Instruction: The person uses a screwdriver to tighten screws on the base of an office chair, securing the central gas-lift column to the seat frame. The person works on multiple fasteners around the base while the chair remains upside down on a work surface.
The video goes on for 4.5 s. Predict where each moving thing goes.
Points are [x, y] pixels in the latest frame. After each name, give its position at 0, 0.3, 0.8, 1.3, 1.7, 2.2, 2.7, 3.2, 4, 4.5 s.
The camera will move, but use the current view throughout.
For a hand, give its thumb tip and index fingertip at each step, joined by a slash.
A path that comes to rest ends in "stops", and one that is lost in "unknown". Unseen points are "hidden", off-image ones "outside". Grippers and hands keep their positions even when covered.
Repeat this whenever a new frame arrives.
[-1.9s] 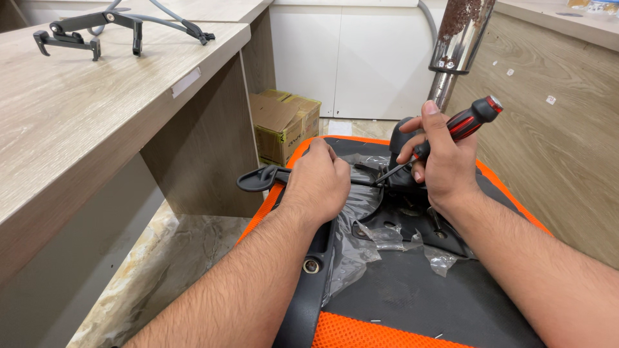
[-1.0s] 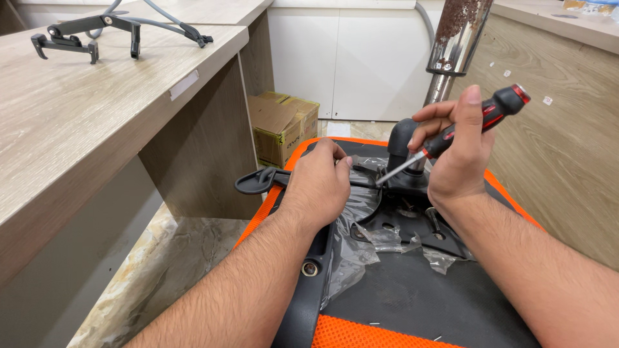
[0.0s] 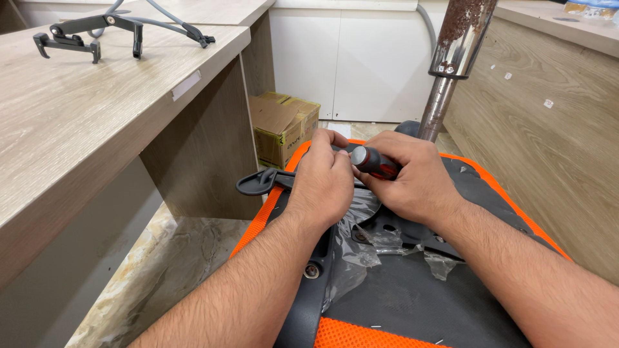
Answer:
red and black screwdriver: [380, 165] [379, 167] [382, 156] [388, 152] [389, 154] [387, 156] [383, 162] [388, 162] [408, 148] [450, 135]
left hand: [340, 153]/[343, 148] [339, 152]/[343, 149] [352, 155]/[350, 148] [355, 153]/[355, 153] [353, 153]/[355, 152] [360, 151]/[352, 154] [356, 154]/[349, 155] [358, 153]/[352, 156] [365, 152]/[369, 148] [357, 160]/[355, 161]
right hand: [361, 175]/[359, 156] [364, 172]/[369, 162] [367, 162]/[381, 162] [370, 157]/[377, 154] [367, 156]/[380, 158] [368, 160]/[368, 152] [359, 168]/[370, 168] [364, 168]/[361, 150] [371, 147]/[377, 154] [500, 73]/[426, 106]

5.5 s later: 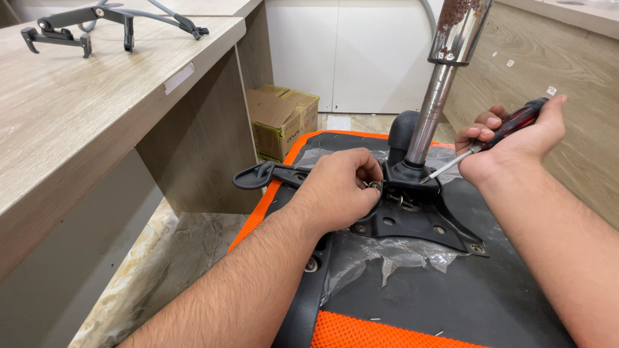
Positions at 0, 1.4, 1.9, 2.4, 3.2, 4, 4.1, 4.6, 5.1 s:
red and black screwdriver: [491, 138] [482, 134] [588, 140] [593, 148] [580, 145] [564, 143] [566, 138] [559, 149] [554, 151]
small metal washer: [374, 187] [393, 178] [388, 177] [390, 173] [403, 187] [407, 185] [405, 185] [404, 186] [415, 194]
left hand: [373, 192]/[374, 182] [391, 183]/[397, 173] [394, 183]/[395, 171] [396, 182]/[396, 171] [409, 196]/[409, 185] [414, 195]/[412, 183] [412, 195]/[410, 184] [412, 196]/[409, 185] [422, 206]/[417, 191]
right hand: [573, 98]/[504, 114] [508, 70]/[479, 93] outside/[578, 102] outside/[600, 133] outside/[589, 139] outside/[568, 123] outside/[569, 120] [618, 78]/[566, 124] [611, 83]/[561, 135]

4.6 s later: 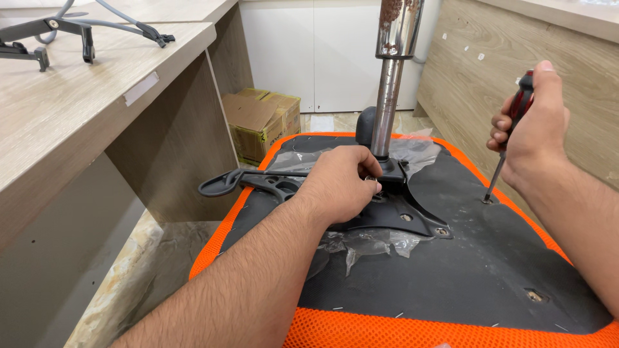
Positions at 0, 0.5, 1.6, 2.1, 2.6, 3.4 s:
red and black screwdriver: [511, 133] [505, 135] [544, 146] [555, 160] [560, 159] [561, 157]
small metal washer: [369, 179] [380, 185] hidden hidden hidden [524, 270]
left hand: [378, 187]/[375, 177] [387, 196]/[383, 182] [391, 209]/[390, 196] [469, 208]/[461, 196] [525, 260]/[521, 243] [533, 272]/[528, 255]
right hand: [555, 64]/[515, 109] [547, 69]/[511, 120] [585, 52]/[544, 113] [599, 68]/[554, 131] [609, 69]/[562, 129] [612, 68]/[565, 128]

